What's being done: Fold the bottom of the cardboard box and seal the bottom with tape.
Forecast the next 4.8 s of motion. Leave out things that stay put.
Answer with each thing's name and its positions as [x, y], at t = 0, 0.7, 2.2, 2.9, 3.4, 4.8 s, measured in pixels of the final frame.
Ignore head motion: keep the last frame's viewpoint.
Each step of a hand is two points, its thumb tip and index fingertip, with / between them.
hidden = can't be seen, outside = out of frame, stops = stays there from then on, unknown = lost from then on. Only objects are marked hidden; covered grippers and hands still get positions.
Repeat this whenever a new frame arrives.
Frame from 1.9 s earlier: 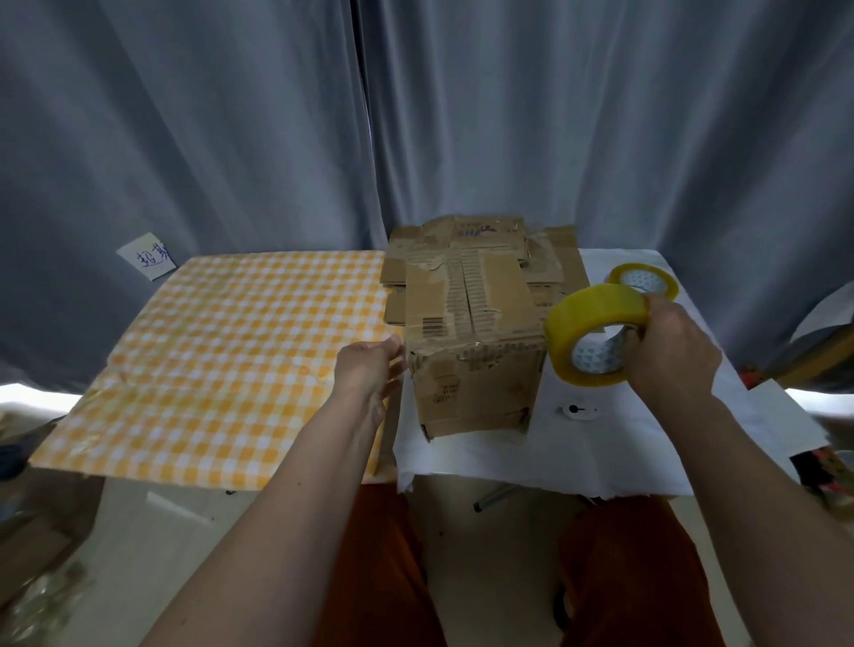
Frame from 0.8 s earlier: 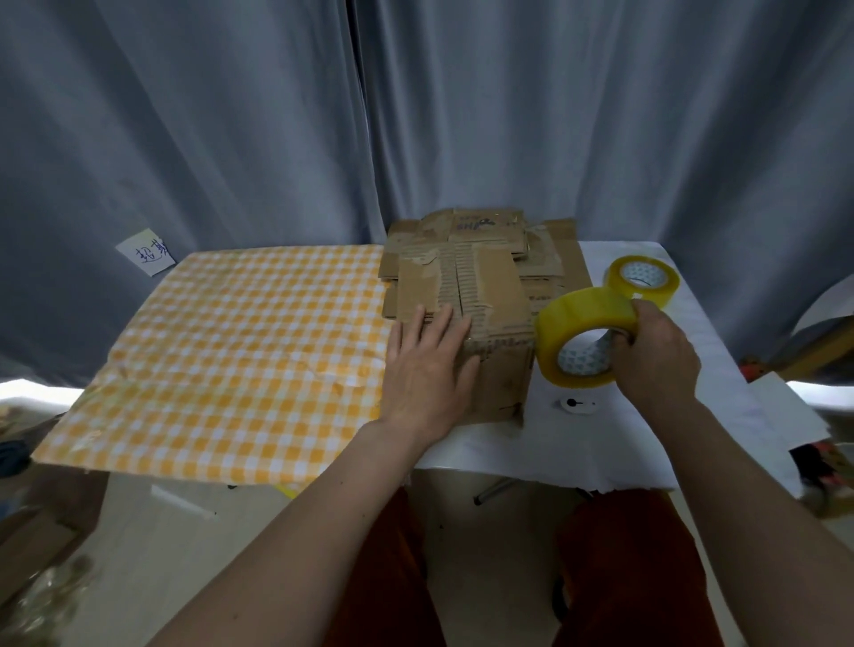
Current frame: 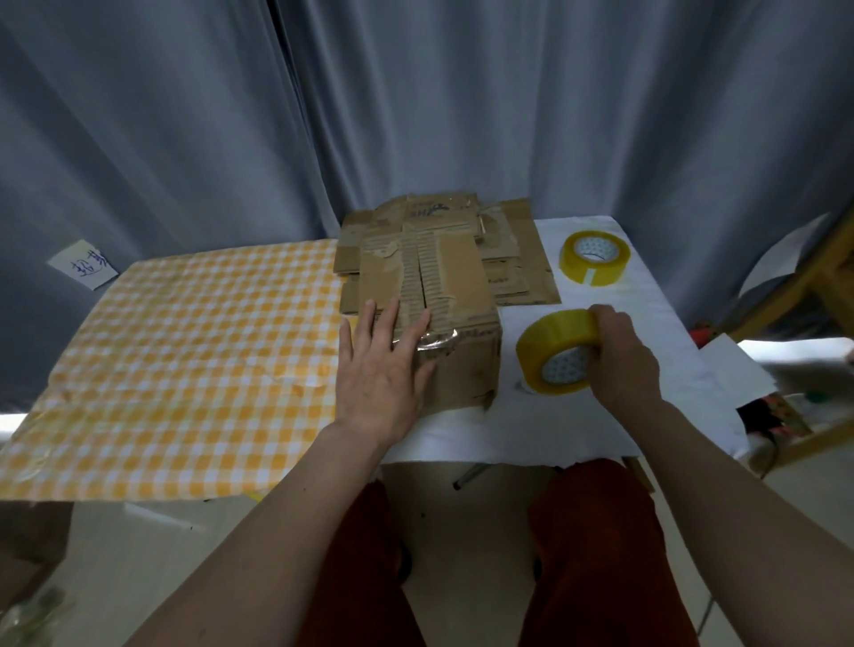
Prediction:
larger cardboard box: [430, 320] [424, 318] [417, 287] stops
yellow tape roll: [560, 352] [549, 356] [438, 386] [431, 399] [434, 407] [434, 421]
small white cutter: [529, 384] [529, 384] [529, 384] [527, 383] [416, 350] [517, 379]
left hand: [431, 360]/[422, 309] [476, 336]/[453, 279] [438, 366]/[390, 361] [428, 374]/[407, 361] [411, 369]/[409, 375] [419, 382]/[417, 386]
right hand: [592, 342]/[596, 312] [582, 356]/[581, 324] [437, 415]/[463, 381] [538, 382]/[534, 380] [423, 343]/[418, 340] [516, 376]/[532, 373]

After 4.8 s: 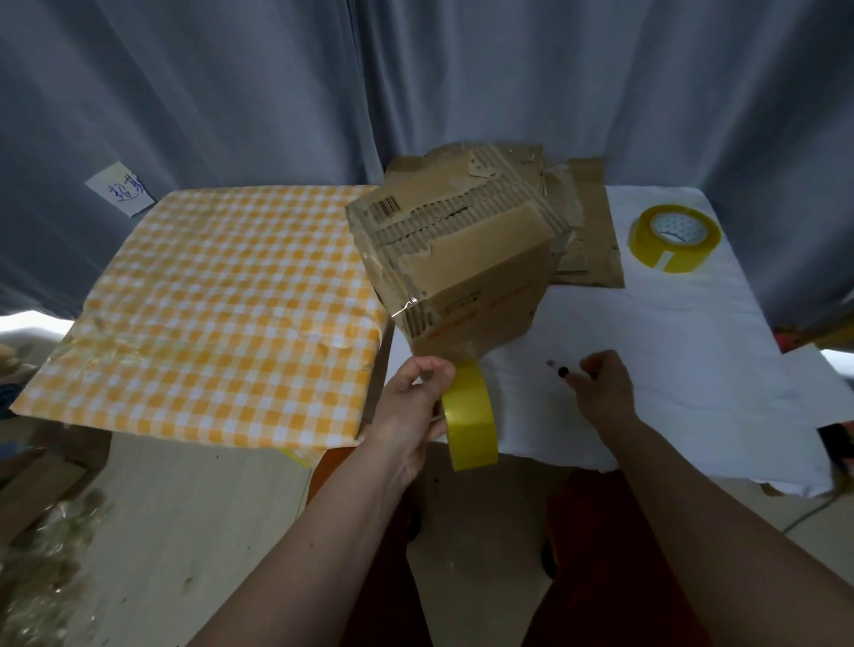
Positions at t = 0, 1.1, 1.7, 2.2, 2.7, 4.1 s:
larger cardboard box: [459, 253] [459, 253] [459, 253] [459, 253] [459, 253] [416, 302]
yellow tape roll: [468, 415] [505, 424] [509, 389] [549, 368] [550, 380] [549, 390]
left hand: [456, 368]/[453, 372] [502, 383]/[487, 359] [524, 396]/[499, 367] [442, 411]/[459, 379] [336, 331]/[340, 290] [406, 324]/[383, 267]
right hand: [564, 369]/[583, 367] [510, 366]/[507, 368] [547, 391]/[541, 381] [555, 405]/[545, 377] [565, 412]/[550, 401] [433, 310]/[442, 267]

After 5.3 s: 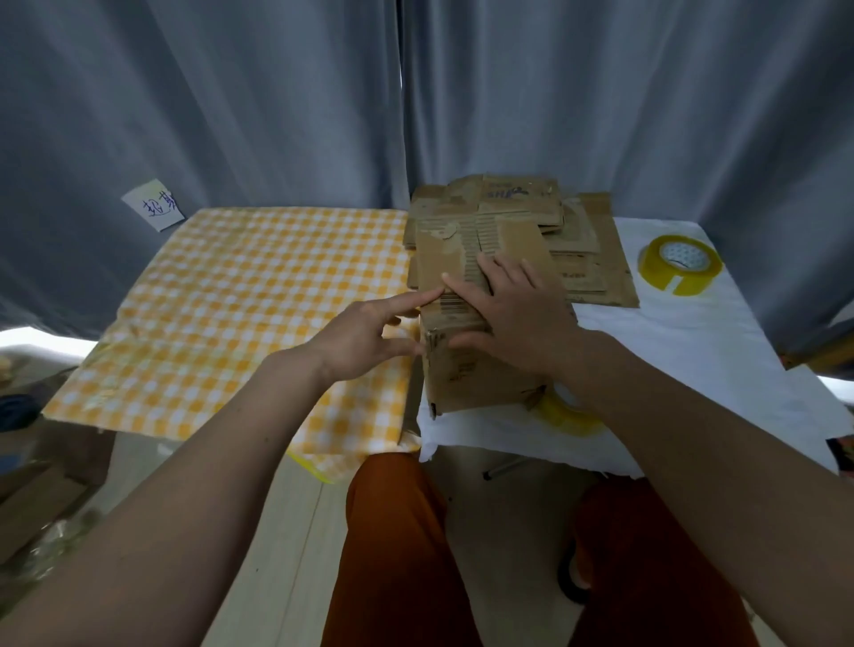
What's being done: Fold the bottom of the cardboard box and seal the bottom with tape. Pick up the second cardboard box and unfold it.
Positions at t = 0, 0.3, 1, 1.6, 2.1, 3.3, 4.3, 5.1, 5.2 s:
larger cardboard box: [486, 313] [482, 312] [482, 310] [484, 307] [493, 305] [484, 302] [320, 315] [313, 307] [287, 289]
left hand: [421, 349]/[440, 283] [417, 356]/[443, 293] [437, 344]/[444, 294] [446, 328]/[445, 297] [463, 320]/[451, 289] [546, 300]/[505, 243] [401, 337]/[373, 291] [205, 280]/[232, 279] [178, 258]/[210, 256]
right hand: [446, 336]/[446, 267] [447, 337]/[445, 267] [444, 337]/[447, 266] [522, 313]/[511, 271] [582, 303]/[552, 271] [569, 296]/[553, 270] [465, 383]/[452, 381] [367, 299]/[357, 306] [340, 266]/[320, 266]

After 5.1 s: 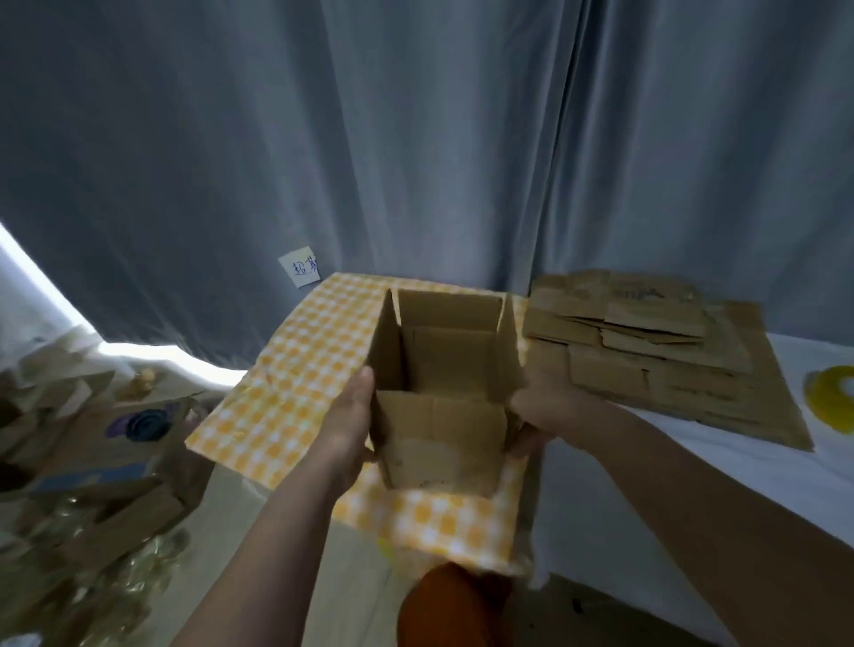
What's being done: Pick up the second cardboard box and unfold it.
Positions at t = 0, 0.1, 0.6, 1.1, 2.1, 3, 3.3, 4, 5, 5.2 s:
larger cardboard box: [444, 394] [425, 375] [361, 256] [345, 264] stops
yellow tape roll: hidden hidden hidden hidden [732, 533] [850, 503] stops
smaller cardboard box with handwriting: [635, 304] [635, 304] [635, 304] [635, 304] [635, 304] [635, 304] [635, 304] [619, 301] [656, 511] [655, 523]
left hand: [365, 361]/[381, 359] [346, 338]/[367, 335] [296, 226]/[312, 227] [339, 299]/[325, 295] [673, 534]/[655, 487] [690, 436]/[677, 401] [629, 381]/[620, 352] [658, 357]/[613, 347] [715, 458]/[739, 518] [717, 473]/[740, 543]
right hand: [509, 401]/[495, 405] [485, 362]/[463, 358] [382, 235]/[383, 245] [399, 280]/[397, 275] [763, 620]/[757, 587] [792, 510]/[802, 479] [725, 371]/[717, 338] [698, 340]/[696, 313] [724, 547]/[699, 489] [712, 579]/[698, 524]

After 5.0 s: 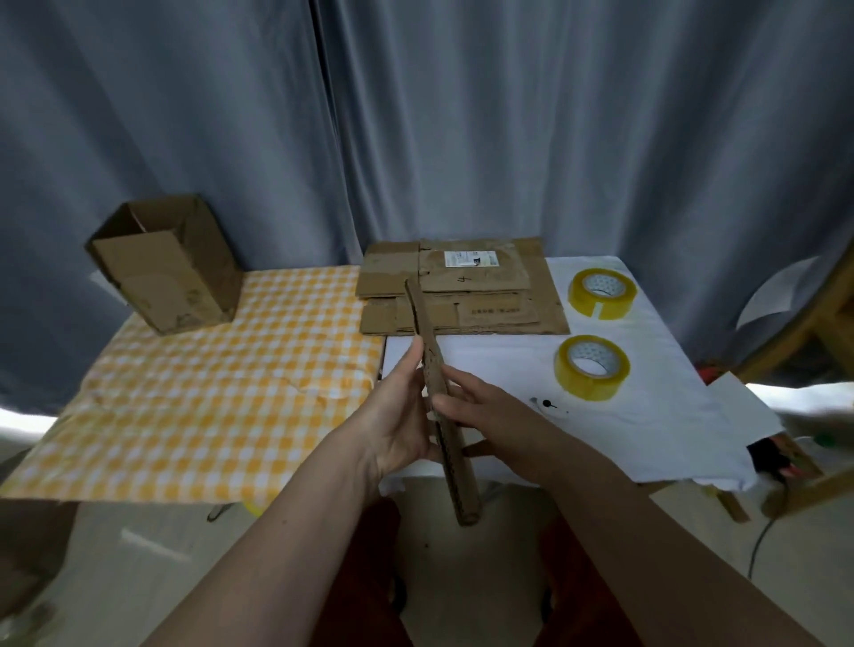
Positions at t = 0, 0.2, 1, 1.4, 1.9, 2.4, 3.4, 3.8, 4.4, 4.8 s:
smaller cardboard box with handwriting: [442, 400] [441, 409] [443, 390] [462, 381] [455, 389] [450, 405] [458, 382] [471, 384] [461, 373] [460, 378]
left hand: [428, 337]/[470, 380] [431, 347]/[471, 396] [436, 383]/[448, 360] [407, 415]/[429, 396] [404, 402]/[393, 364] [414, 439]/[422, 355] [452, 404]/[442, 393] [468, 401]/[456, 399] [457, 369]/[442, 381] [449, 379]/[434, 391]
right hand: [428, 392]/[419, 361] [425, 416]/[414, 383] [450, 414]/[439, 404] [513, 360]/[516, 357] [509, 374]/[512, 362] [524, 416]/[493, 384] [503, 359]/[510, 354] [510, 381]/[507, 359] [501, 356]/[507, 334] [499, 344]/[516, 342]

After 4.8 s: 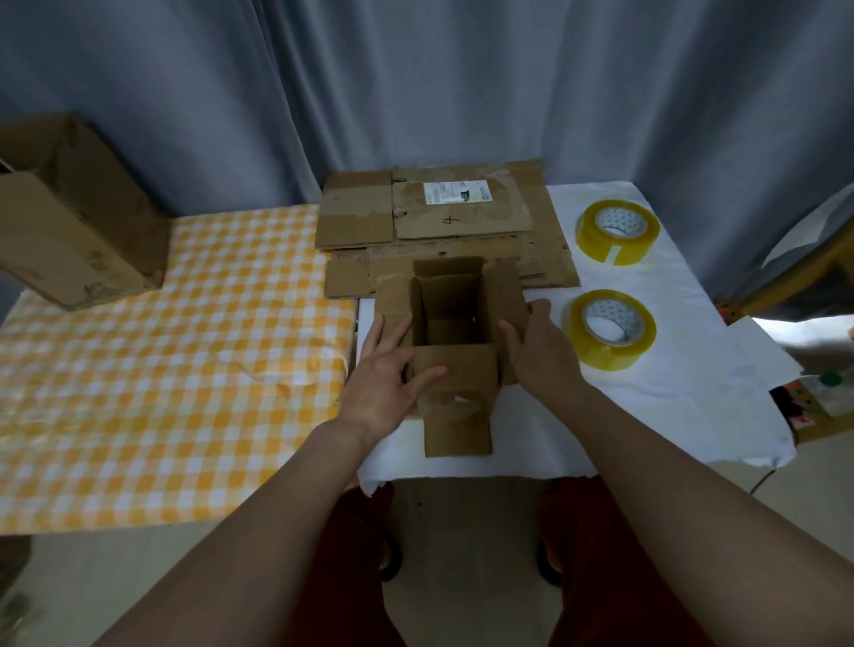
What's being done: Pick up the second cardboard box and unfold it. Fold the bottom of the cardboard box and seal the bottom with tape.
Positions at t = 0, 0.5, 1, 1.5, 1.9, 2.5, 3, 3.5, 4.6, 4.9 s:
yellow tape roll: [608, 328] [608, 328] [608, 328] [608, 328] [608, 328] [608, 328] [608, 328] [608, 328] [555, 322] [512, 325]
smaller cardboard box with handwriting: [451, 350] [451, 349] [453, 355] [456, 354] [451, 356] [452, 355] [460, 371] [464, 376] [478, 381] [471, 387]
left hand: [442, 369]/[422, 382] [441, 362]/[404, 309] [439, 360]/[393, 304] [471, 387]/[437, 319] [471, 388]/[440, 321] [448, 338]/[450, 285] [461, 371]/[404, 333] [486, 378]/[475, 316] [491, 381]/[476, 317] [479, 379]/[467, 331]
right hand: [503, 317]/[523, 311] [458, 368]/[478, 274] [461, 379]/[460, 289] [459, 378]/[465, 284] [502, 310]/[467, 309] [476, 362]/[476, 328] [504, 319]/[495, 289] [524, 333]/[515, 299] [574, 273]/[561, 286] [507, 263]/[531, 305]

